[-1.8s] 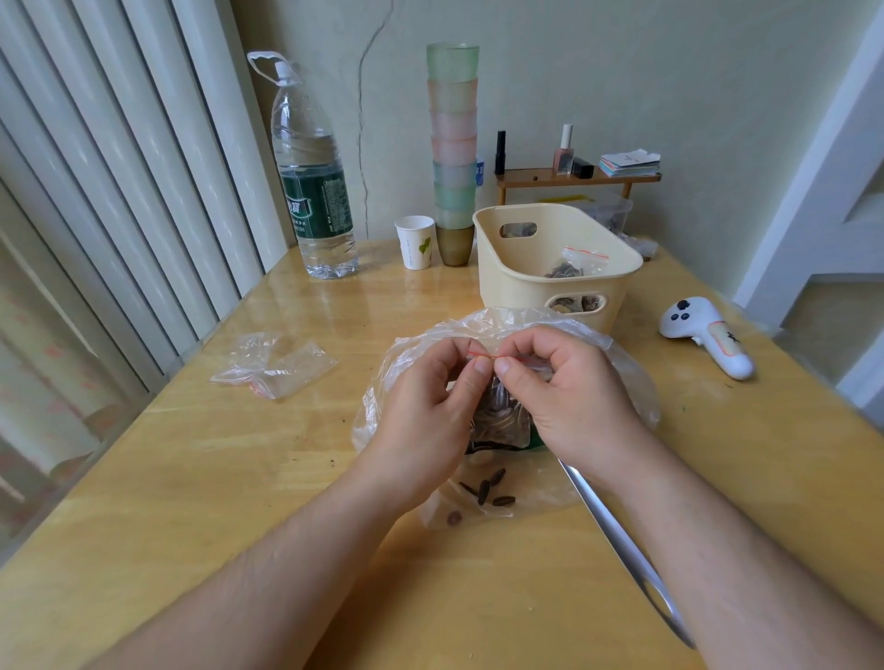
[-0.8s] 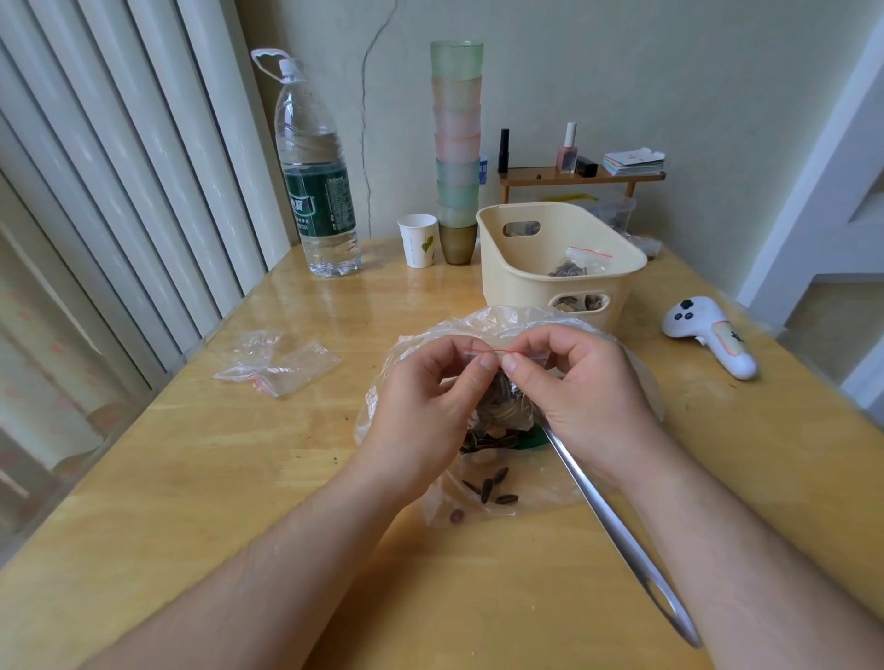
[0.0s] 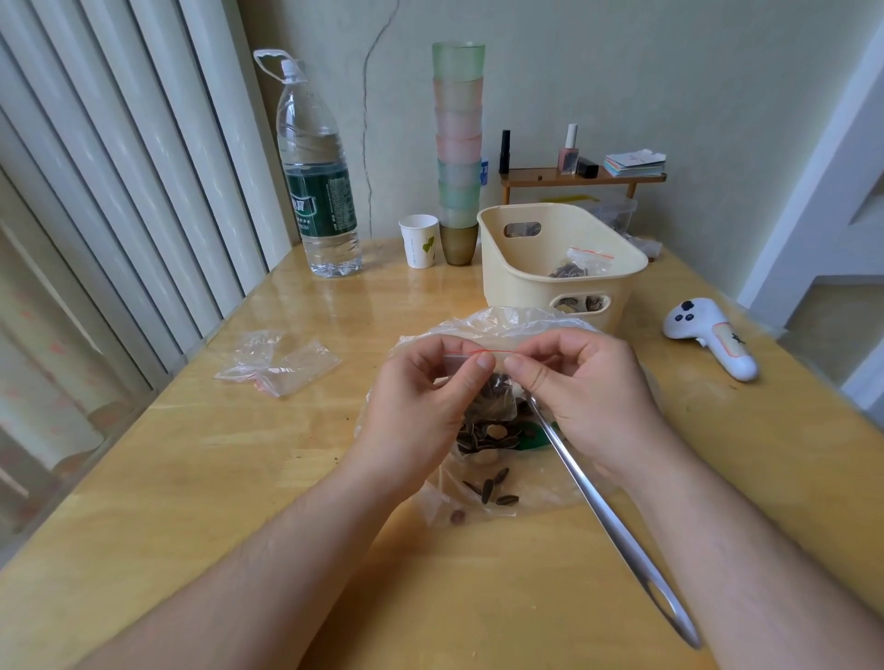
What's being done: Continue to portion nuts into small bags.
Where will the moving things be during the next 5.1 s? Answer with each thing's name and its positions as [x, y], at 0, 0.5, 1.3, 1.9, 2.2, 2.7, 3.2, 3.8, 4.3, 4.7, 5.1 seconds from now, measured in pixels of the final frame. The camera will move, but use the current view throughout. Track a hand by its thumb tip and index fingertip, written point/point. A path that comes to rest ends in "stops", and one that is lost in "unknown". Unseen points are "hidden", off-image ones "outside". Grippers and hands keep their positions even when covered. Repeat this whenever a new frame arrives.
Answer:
small zip bag filled with seeds: [493, 401] [485, 401] [486, 406] [490, 407] [486, 402] [478, 400] [482, 339] [477, 324] [485, 327] [484, 355] [504, 324]
left hand: [490, 356]/[488, 365] [461, 358]/[472, 363] [477, 362]/[469, 369] [475, 358]/[479, 370] [469, 344]/[480, 358] [464, 332]/[469, 359] [494, 353]/[497, 336] [484, 344]/[483, 331] [502, 361]/[491, 322] [467, 324]/[482, 322] [504, 364]/[497, 331]
right hand: [498, 353]/[507, 349] [503, 359]/[503, 353] [499, 363]/[506, 360] [487, 369]/[498, 363] [503, 352]/[505, 355] [502, 357]/[494, 347] [511, 315]/[486, 322] [506, 301]/[480, 302] [510, 290]/[491, 302] [496, 312]/[479, 320] [524, 282]/[508, 292]

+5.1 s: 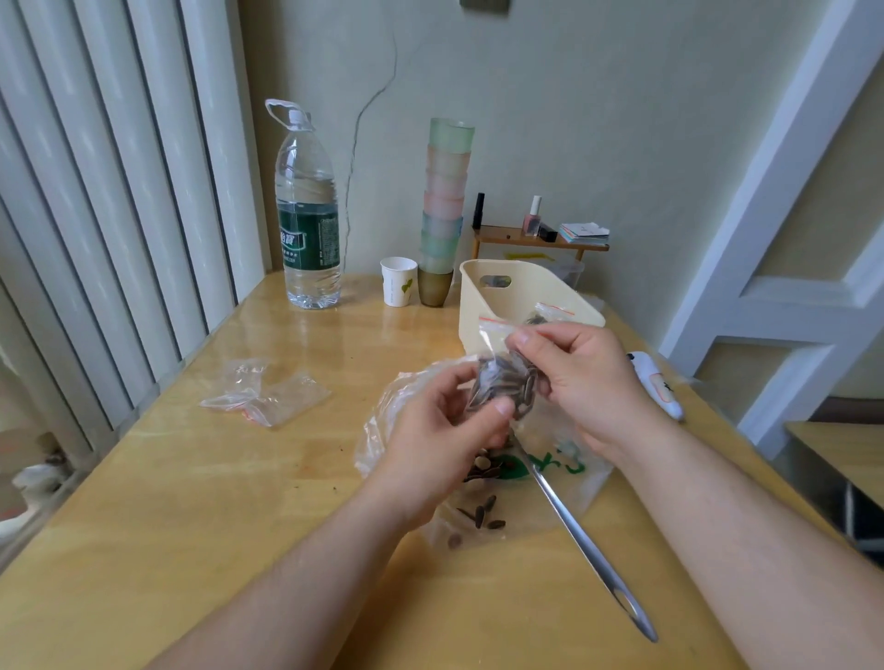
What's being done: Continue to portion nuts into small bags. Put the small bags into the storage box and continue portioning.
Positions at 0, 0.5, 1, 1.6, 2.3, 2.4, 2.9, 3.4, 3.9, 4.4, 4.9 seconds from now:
small zip bag filled with seeds: [503, 369] [540, 320] hidden hidden hidden hidden hidden hidden hidden hidden hidden
small clear zip bag with red seal: [287, 401] [287, 401] [287, 401] [299, 381] [427, 376] [429, 378] [470, 376] [468, 368] [492, 381] [494, 414] [490, 420]
left hand: [504, 403]/[494, 373] [535, 311]/[535, 297] [462, 317]/[476, 312] [296, 403]/[297, 408] [421, 369]/[425, 374] [422, 376]/[426, 380] [477, 390]/[465, 386] [447, 380]/[454, 381] [488, 390]/[484, 368] [524, 437]/[483, 380] [531, 446]/[496, 375]
right hand: [520, 335]/[508, 343] [535, 283]/[526, 293] [549, 290]/[524, 291] [454, 422]/[429, 428] [445, 435]/[446, 390] [447, 421]/[449, 406] [471, 388]/[471, 389] [494, 372]/[498, 373] [502, 378]/[504, 354] [500, 404]/[485, 375] [490, 399]/[482, 370]

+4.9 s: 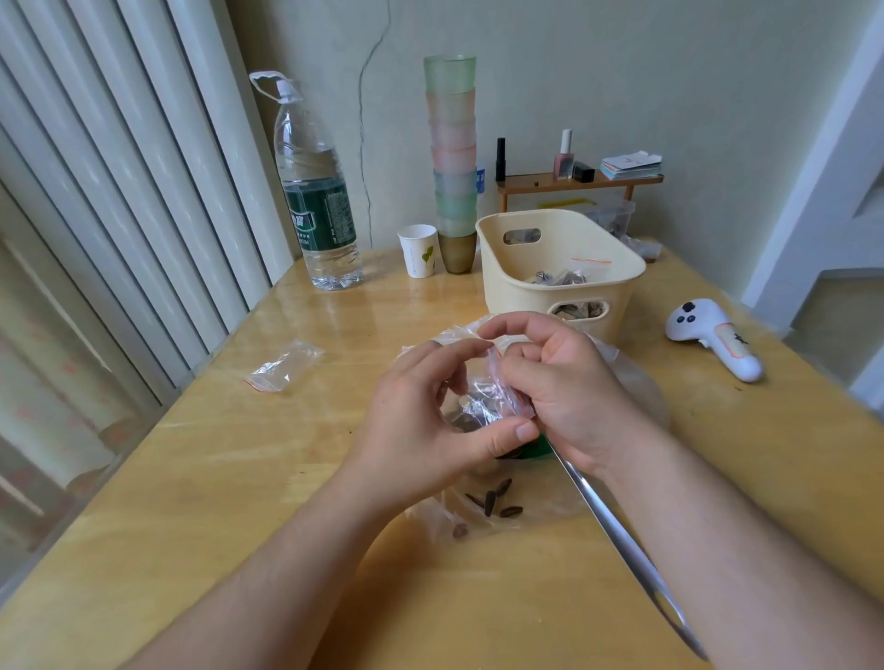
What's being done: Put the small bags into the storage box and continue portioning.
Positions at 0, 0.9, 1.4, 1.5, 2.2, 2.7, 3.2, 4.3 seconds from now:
small clear zip bag with red seal: [493, 395] [489, 396] [475, 384] [476, 385] [434, 417] [424, 425] [450, 428] [456, 399]
long metal ladle: [602, 514] [602, 514] [602, 514] [602, 514] [558, 505] [554, 367] [545, 341] [602, 323]
left hand: [533, 425]/[495, 343] [531, 427]/[502, 354] [508, 397]/[496, 368] [509, 399]/[499, 368] [463, 366]/[469, 381] [459, 369]/[461, 390] [482, 389]/[467, 418] [482, 400]/[450, 372]
right hand: [494, 371]/[481, 339] [497, 367]/[480, 340] [474, 371]/[464, 349] [473, 350]/[469, 343] [558, 475]/[528, 476] [547, 365]/[556, 386] [534, 370]/[539, 385] [562, 343]/[552, 363]

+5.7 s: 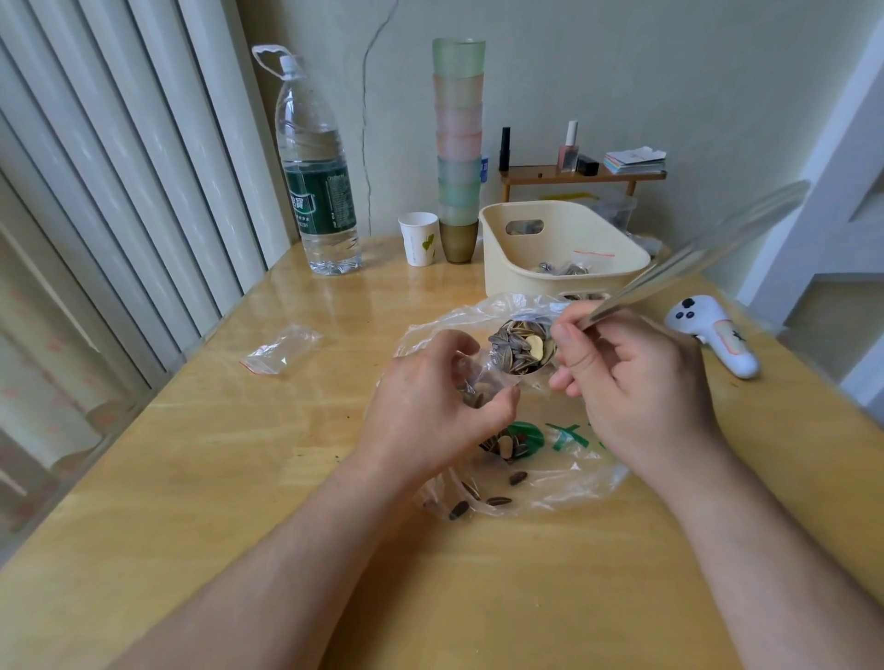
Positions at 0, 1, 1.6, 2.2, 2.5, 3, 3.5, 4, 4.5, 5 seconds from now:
long metal ladle: [628, 294] [636, 287] [635, 277] [620, 278] [620, 279] [618, 286] [587, 305] [559, 332] stops
left hand: [515, 387]/[473, 346] [512, 389]/[477, 349] [516, 398]/[502, 342] [521, 396]/[490, 320] [521, 395]/[490, 323] [517, 392]/[487, 321] [490, 389]/[467, 337] [497, 388]/[471, 351] [481, 370]/[476, 346] [491, 390]/[476, 356]
right hand: [567, 323]/[560, 334] [579, 316]/[563, 328] [586, 309]/[571, 328] [577, 314]/[563, 335] [574, 313]/[564, 333] [568, 321]/[557, 335] [573, 338]/[611, 385] [541, 359]/[559, 399] [521, 367]/[520, 392] [539, 362]/[551, 400]

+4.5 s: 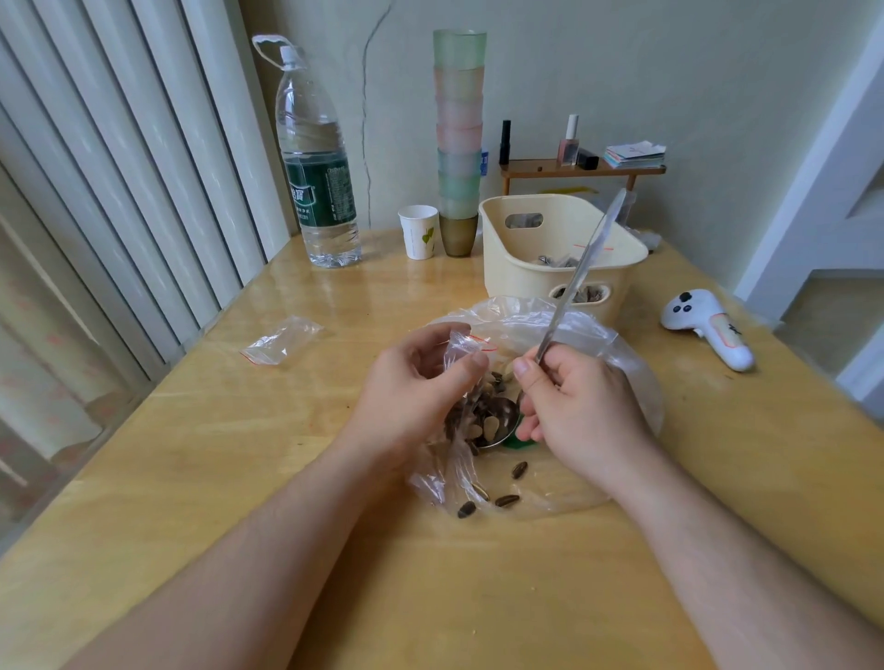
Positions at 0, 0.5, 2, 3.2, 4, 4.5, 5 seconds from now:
small clear zip bag with red seal: [467, 373] [468, 380] [457, 366] [459, 362] [466, 369] [428, 348] [414, 340]
long metal ladle: [554, 326] [560, 324] [614, 294] [567, 264] [596, 339] [607, 328] [595, 278]
large clear plastic bag of nuts with green print: [522, 412] [522, 412] [522, 412] [522, 412] [522, 412] [509, 394] [502, 367]
left hand: [480, 361]/[475, 337] [490, 380]/[475, 347] [477, 370]/[461, 325] [492, 368]/[459, 284] [475, 330]/[458, 300] [434, 307]/[405, 287] [421, 301]/[383, 265]
right hand: [519, 357]/[518, 383] [537, 352]/[548, 391] [571, 319]/[567, 346] [521, 288]/[513, 292] [565, 341]/[551, 351] [575, 330]/[557, 337] [557, 292]/[535, 297]

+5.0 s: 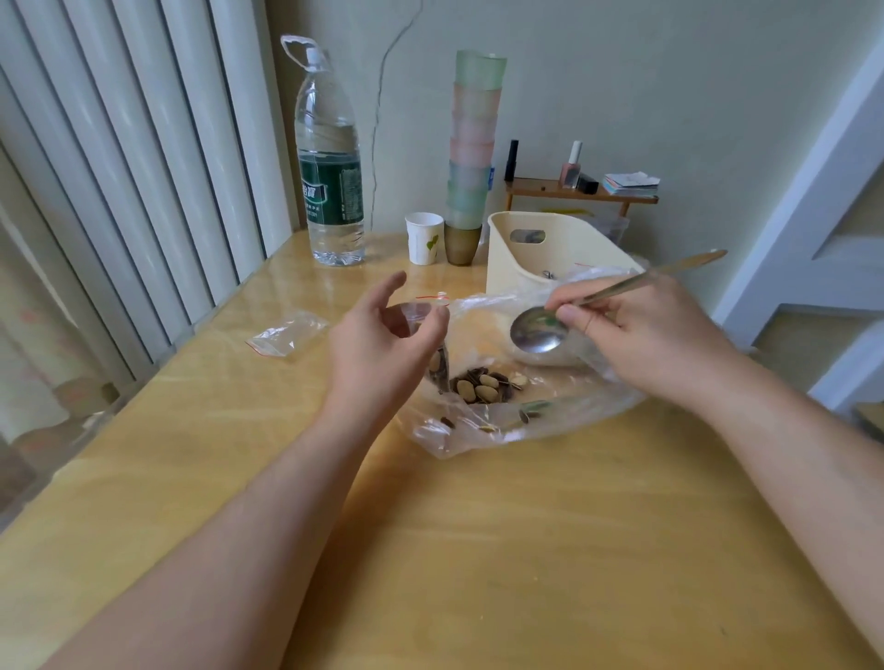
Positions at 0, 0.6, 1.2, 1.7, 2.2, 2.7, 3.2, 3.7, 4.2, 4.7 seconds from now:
small clear zip bag with red seal: [430, 340] [462, 364] [464, 361] [463, 366] [466, 364] [470, 369] [454, 356] [465, 355] [474, 375] [494, 367]
long metal ladle: [605, 294] [568, 324] [595, 309] [579, 324] [621, 305] [612, 318] [581, 355] [562, 464] stops
large clear plastic bag of nuts with green print: [514, 370] [525, 400] stops
left hand: [441, 303]/[403, 267] [480, 352]/[477, 322] [481, 359]/[472, 336] [479, 361]/[468, 330] [482, 369]/[464, 318] [497, 373]/[477, 308] [474, 349]/[447, 298] [483, 341]/[456, 289] [455, 327]/[461, 275] [517, 342]/[502, 344]
right hand: [569, 304]/[548, 307] [550, 333]/[545, 342] [568, 319]/[564, 336] [543, 335]/[537, 354] [582, 310]/[572, 335] [556, 312]/[544, 327] [549, 340]/[532, 336] [566, 404]/[505, 390] [511, 336]/[496, 315] [519, 344]/[520, 344]

